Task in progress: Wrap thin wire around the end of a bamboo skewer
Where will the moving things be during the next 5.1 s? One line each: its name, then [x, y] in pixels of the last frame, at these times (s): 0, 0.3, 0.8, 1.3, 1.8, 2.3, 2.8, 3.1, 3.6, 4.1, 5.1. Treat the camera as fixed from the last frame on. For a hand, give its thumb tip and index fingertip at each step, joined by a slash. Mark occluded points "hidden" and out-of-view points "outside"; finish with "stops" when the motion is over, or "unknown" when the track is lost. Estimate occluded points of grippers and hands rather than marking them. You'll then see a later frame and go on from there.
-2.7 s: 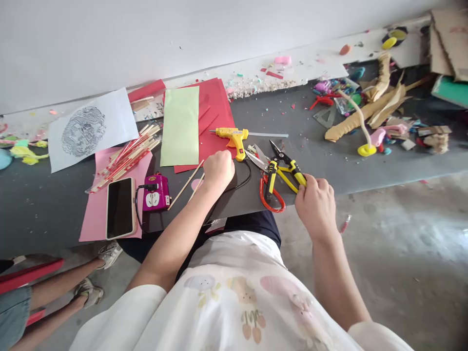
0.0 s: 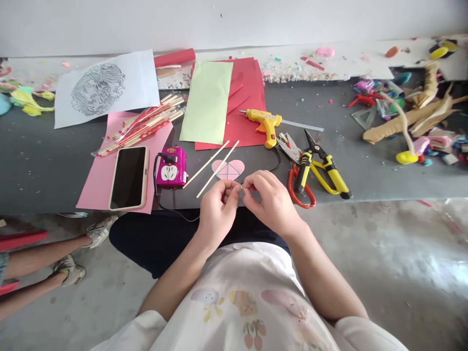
right hand: [248, 188]/[247, 195] [250, 189]/[249, 195] [250, 193]/[249, 198] [250, 192]/[246, 198] [257, 187]/[256, 190] [249, 186]/[247, 187] [251, 186]/[249, 189] [250, 187]/[247, 190] [250, 188]/[248, 193] [252, 188]/[252, 192] [248, 190]/[247, 195]

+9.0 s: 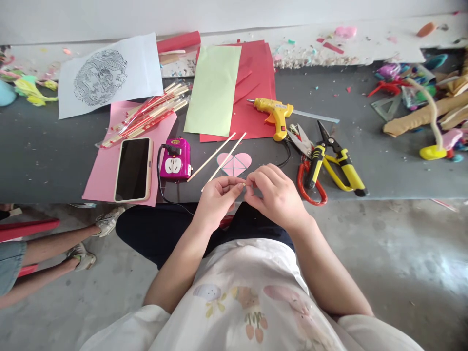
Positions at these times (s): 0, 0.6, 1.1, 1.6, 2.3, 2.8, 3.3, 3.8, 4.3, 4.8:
left hand: [247, 183]/[247, 186] [252, 185]/[247, 190] [251, 179]/[247, 185] [249, 182]/[248, 184] [247, 180]/[245, 188] [248, 182]/[245, 187] [247, 182]/[246, 188] [246, 187]/[244, 191] [246, 192]/[243, 196] [245, 191]/[243, 191]
right hand: [251, 184]/[249, 190] [255, 187]/[251, 192] [255, 185]/[254, 185] [254, 184]/[254, 187] [254, 185]/[254, 186] [252, 186]/[249, 186] [253, 185]/[248, 184] [256, 191]/[259, 192] [255, 194]/[259, 200] [253, 193]/[263, 201]

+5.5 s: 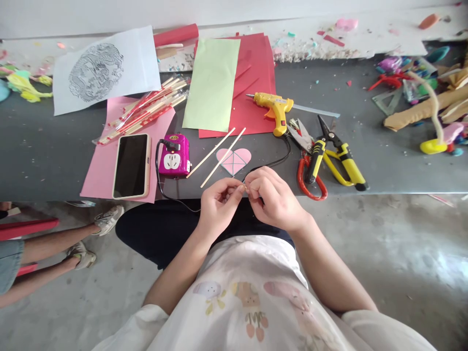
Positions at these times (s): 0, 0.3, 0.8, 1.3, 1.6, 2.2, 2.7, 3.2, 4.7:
right hand: [253, 190]/[256, 201] [252, 189]/[263, 199] [253, 189]/[264, 195] [252, 188]/[260, 194] [253, 185]/[256, 194] [258, 187]/[259, 194] [254, 190]/[260, 193] [257, 193]/[257, 194] [252, 191]/[263, 194]

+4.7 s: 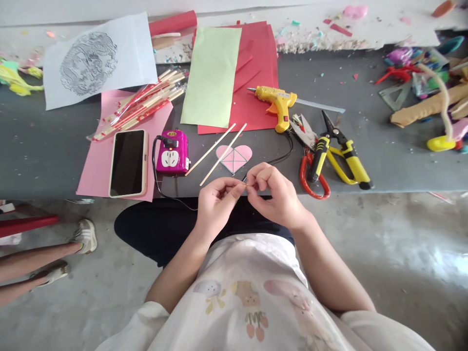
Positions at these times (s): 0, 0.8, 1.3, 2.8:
left hand: [245, 185]/[243, 186] [237, 187]/[241, 186] [237, 181]/[238, 189] [218, 175]/[222, 167]
right hand: [253, 190]/[265, 194] [253, 189]/[261, 194] [247, 187]/[238, 180] [259, 181]/[254, 182]

